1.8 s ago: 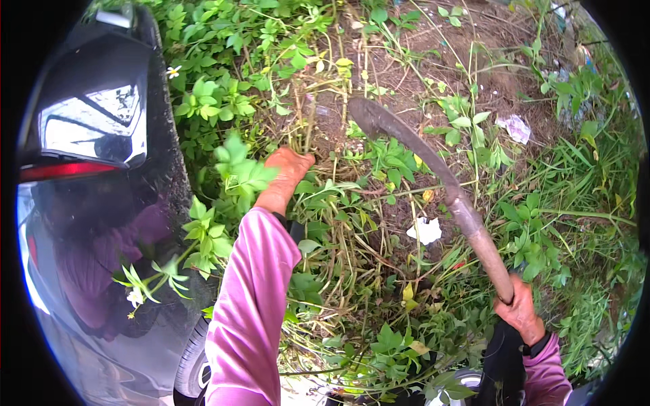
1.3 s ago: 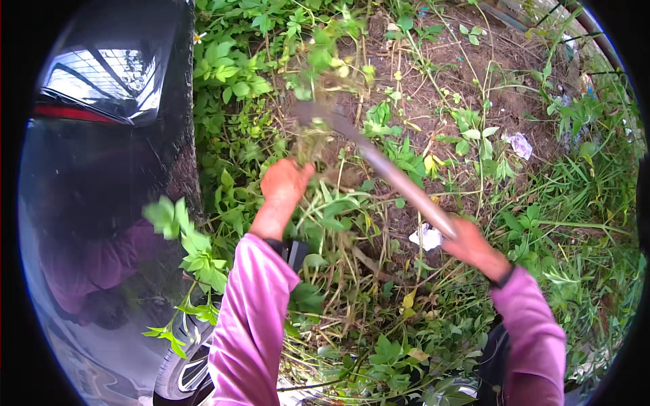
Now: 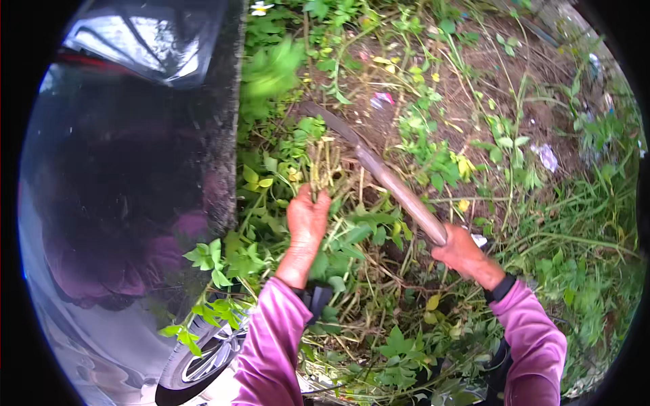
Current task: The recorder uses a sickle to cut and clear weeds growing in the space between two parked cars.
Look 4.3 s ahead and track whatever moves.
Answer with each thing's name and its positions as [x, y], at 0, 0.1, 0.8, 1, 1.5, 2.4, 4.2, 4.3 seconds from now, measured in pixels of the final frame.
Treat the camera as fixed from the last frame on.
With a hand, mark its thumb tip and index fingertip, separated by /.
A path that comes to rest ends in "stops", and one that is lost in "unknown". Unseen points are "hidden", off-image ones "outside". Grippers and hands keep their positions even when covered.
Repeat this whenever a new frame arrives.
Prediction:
sickle with wooden handle: [372, 162] [378, 159] [383, 142] [388, 144] [382, 102] [483, 237] [334, 149] [327, 143]
bunch of leafy weeds with roots: [330, 183] [337, 183] [340, 181] [338, 182] [340, 182] [344, 195] [318, 216] [317, 217]
left hand: [330, 190]/[319, 182] [334, 191]/[325, 186] [335, 192]/[331, 184] [331, 193]/[322, 183] [332, 190]/[327, 182] [329, 208]/[330, 203] [310, 239]/[310, 232] [311, 237]/[312, 230]
right hand: [436, 253]/[438, 237] [435, 253]/[435, 236] [421, 239]/[422, 226] [438, 241]/[439, 233] [441, 230]/[443, 218] [511, 322]/[511, 306] [403, 229]/[404, 215] [396, 217]/[397, 204]

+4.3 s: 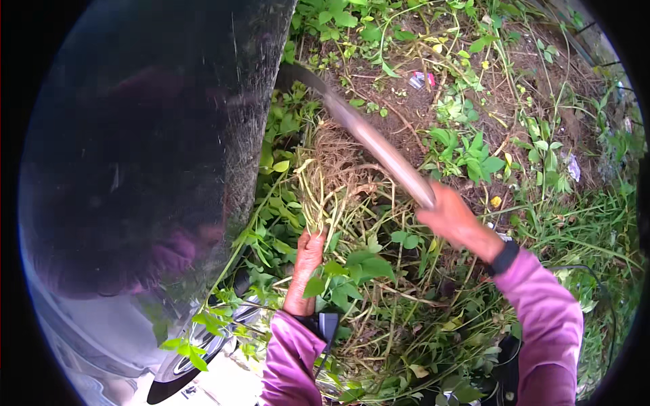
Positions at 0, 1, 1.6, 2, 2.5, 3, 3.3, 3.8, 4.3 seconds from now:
sickle with wooden handle: [350, 122] [378, 166] [362, 145] [532, 260] [423, 222] [492, 369] [477, 299] [464, 300] [438, 264]
bunch of leafy weeds with roots: [330, 203] [327, 210] [325, 224] [345, 222] [338, 244] [386, 320] [353, 336] [307, 352] [318, 334]
left hand: [323, 226]/[323, 217] [317, 240]/[323, 241] [323, 252]/[328, 251] [330, 256]/[334, 248] [334, 271]/[337, 261] [405, 377]/[398, 362] [366, 383]/[367, 381] [326, 401]/[325, 394] [320, 388]/[322, 377]
right hand: [421, 213]/[422, 198] [445, 246]/[447, 233] [459, 228]/[460, 210] [559, 341]/[562, 322] [491, 306]/[494, 295] outside [502, 403]/[509, 391] [493, 377]/[502, 365] [483, 355]/[493, 341]

